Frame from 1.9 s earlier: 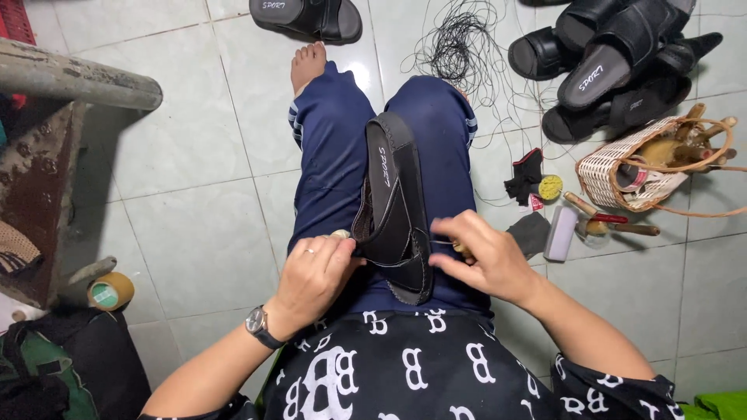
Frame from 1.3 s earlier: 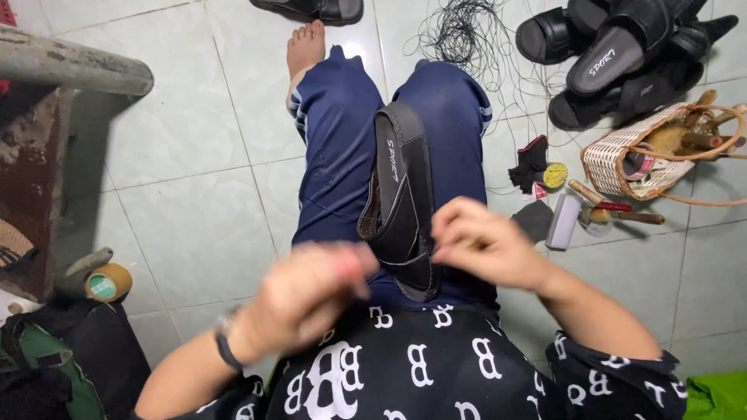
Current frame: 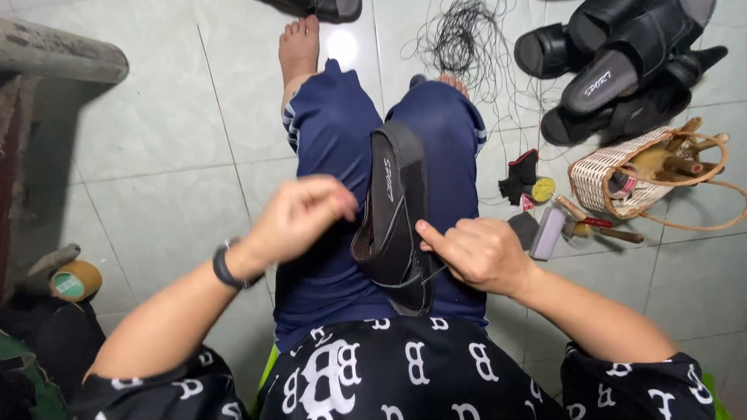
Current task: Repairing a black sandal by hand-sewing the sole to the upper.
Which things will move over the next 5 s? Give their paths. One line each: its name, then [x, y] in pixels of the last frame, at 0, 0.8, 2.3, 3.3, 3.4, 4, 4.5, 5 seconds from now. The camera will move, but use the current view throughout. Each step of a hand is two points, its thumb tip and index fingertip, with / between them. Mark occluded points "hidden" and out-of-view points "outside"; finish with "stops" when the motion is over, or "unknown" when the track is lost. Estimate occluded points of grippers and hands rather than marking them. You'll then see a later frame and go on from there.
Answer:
wooden-handled sewing awl: hidden hidden [424, 249] [737, 299] [691, 294] [441, 266] hidden hidden
black sewing thread strand: hidden hidden hidden [252, 222] [455, 252] hidden hidden hidden
left hand: [350, 201]/[357, 212] [415, 271]/[414, 234] [399, 249]/[404, 242] [224, 169]/[232, 162] [253, 190]/[272, 170] [331, 197]/[342, 229] [416, 283]/[402, 224] [423, 276]/[419, 237]
right hand: [436, 247]/[418, 225] [442, 256]/[420, 237] [436, 257]/[431, 242] [640, 291]/[647, 280] unknown

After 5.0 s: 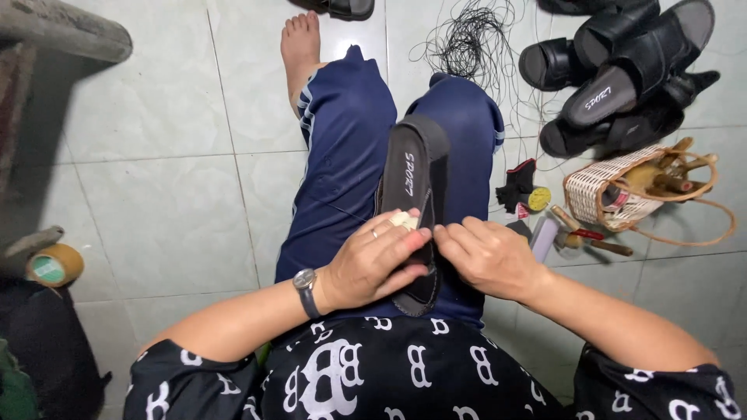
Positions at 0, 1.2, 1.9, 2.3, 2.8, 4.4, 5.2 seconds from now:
black SPORT sandal: [417, 210] [466, 202] [457, 200] [457, 200] [410, 213] [424, 212] [424, 212]
wooden-handled sewing awl: hidden hidden hidden hidden [434, 235] hidden [484, 239]
left hand: [431, 270]/[431, 229] [448, 266]/[465, 231] [435, 260]/[449, 231] [434, 256]/[429, 249] [403, 234]/[411, 229] [352, 193]/[348, 186] [372, 217]/[395, 195]
right hand: [449, 248]/[437, 228] [498, 262]/[488, 253] [479, 257]/[472, 244] [477, 256]/[473, 252] [449, 245]/[446, 232] [591, 220]/[574, 180] [475, 248]/[447, 228]

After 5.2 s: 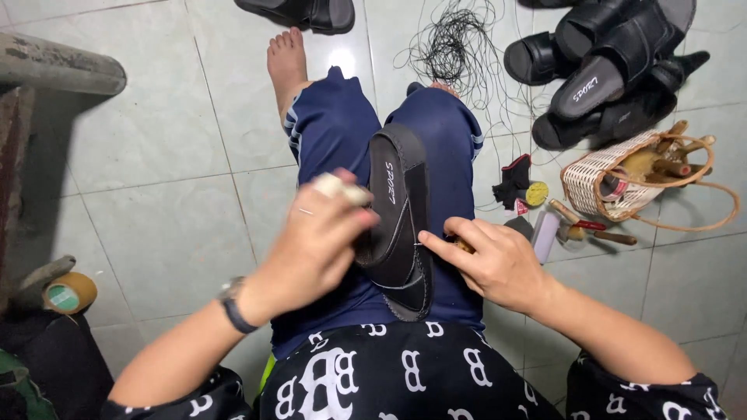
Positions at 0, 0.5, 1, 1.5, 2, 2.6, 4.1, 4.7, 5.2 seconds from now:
black SPORT sandal: [399, 222] [398, 220] [399, 216] [401, 220] [399, 222] [396, 218] [424, 199] [411, 207] [397, 216]
wooden-handled sewing awl: [460, 243] [438, 245] [419, 246] hidden hidden [442, 261] hidden hidden hidden
left hand: [348, 230]/[367, 207] [377, 250]/[384, 235] [392, 246]/[392, 224] [369, 217]/[386, 198] [248, 185]/[257, 161] [329, 200]/[341, 216] [424, 264]/[417, 254] [404, 247]/[412, 218] [372, 223]/[396, 216]
right hand: [452, 252]/[424, 235] [434, 258]/[422, 239] [430, 258]/[419, 237] [440, 295]/[428, 292] unknown

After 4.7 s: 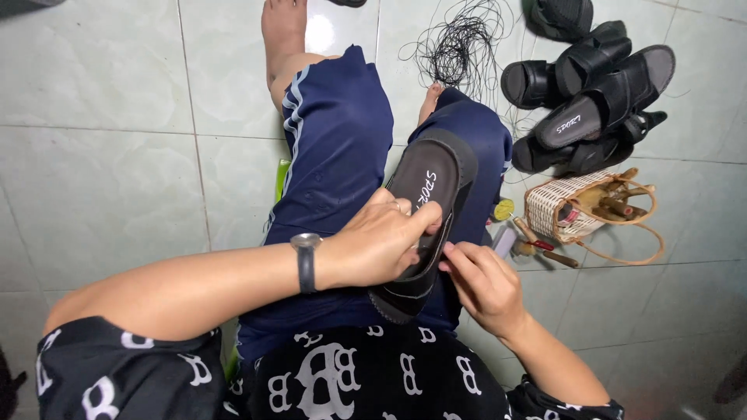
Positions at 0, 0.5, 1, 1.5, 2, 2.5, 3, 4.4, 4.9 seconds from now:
black SPORT sandal: [430, 219] [422, 229] [420, 231] [422, 234] [417, 230] [419, 232] [420, 230] [417, 229] [414, 234]
wooden-handled sewing awl: hidden hidden [482, 280] [492, 296] [475, 287] [456, 278] hidden hidden hidden
black sewing thread strand: hidden hidden hidden [453, 269] hidden hidden hidden [462, 253] hidden
left hand: [413, 258]/[430, 231] [392, 232]/[419, 228] [392, 238]/[407, 234] [395, 238]/[406, 233] [361, 220]/[355, 202] [372, 168]/[376, 195] [393, 255]/[424, 236] [400, 234]/[415, 218] [325, 216]/[353, 204]
right hand: [445, 263]/[444, 242] [450, 330]/[424, 321] [456, 271]/[452, 261] [470, 296]/[468, 295] [522, 259]/[522, 220] [460, 253]/[440, 227] [472, 267]/[444, 246] [549, 289]/[498, 248] [451, 269]/[448, 258]

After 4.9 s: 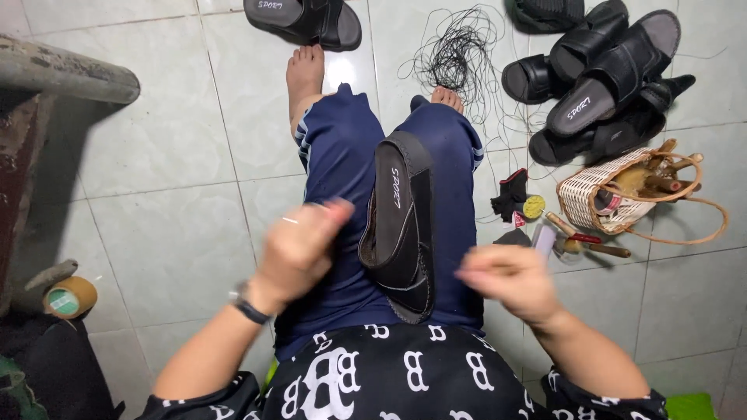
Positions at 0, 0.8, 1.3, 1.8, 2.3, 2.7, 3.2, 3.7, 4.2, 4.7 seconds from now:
black SPORT sandal: [399, 225] [397, 223] [405, 222] [406, 216] [423, 215] [423, 214] [415, 213] [417, 213] [396, 211] [398, 217]
wooden-handled sewing awl: hidden [440, 259] hidden hidden hidden hidden [478, 234] hidden hidden hidden
left hand: [312, 217]/[335, 203] [338, 197]/[350, 224] [403, 287]/[402, 218] [417, 271]/[414, 226] [417, 246]/[410, 227] [421, 256]/[402, 247] [397, 243]/[417, 222] [404, 249]/[416, 222] [404, 247]/[408, 245] [388, 238]/[399, 219]
right hand: [440, 254]/[433, 243] [441, 240]/[421, 218] [452, 240]/[426, 225] [436, 246]/[422, 228] [469, 243]/[459, 233] [468, 242]/[451, 234] [479, 245]/[459, 232] [467, 243]/[448, 230] [444, 242]/[436, 223] [517, 241]/[484, 211]

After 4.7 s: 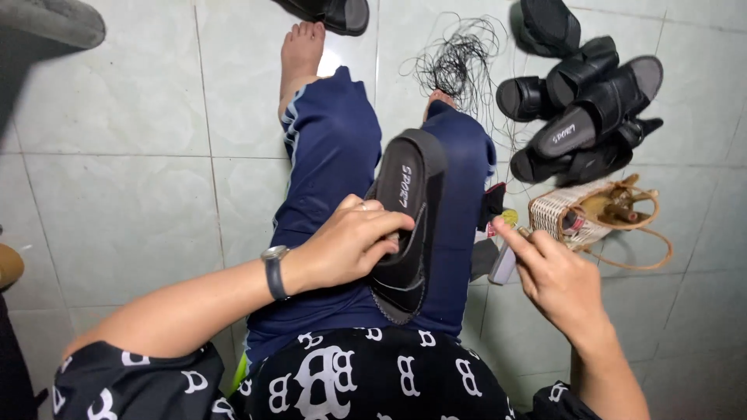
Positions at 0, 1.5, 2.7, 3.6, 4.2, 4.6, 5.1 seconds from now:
black SPORT sandal: [409, 224] [446, 236] [411, 232] [416, 238] [418, 230] [428, 235] [422, 236]
wooden-handled sewing awl: hidden hidden hidden hidden [457, 269] [480, 255] hidden
left hand: [396, 243]/[410, 226] [447, 261]/[436, 249] [394, 233]/[423, 225] [270, 166]/[290, 126] [370, 170]/[369, 204] [416, 270]/[425, 233] [416, 260]/[428, 234]
right hand: [515, 259]/[490, 226] [471, 273]/[461, 260] [505, 297]/[448, 269] unknown

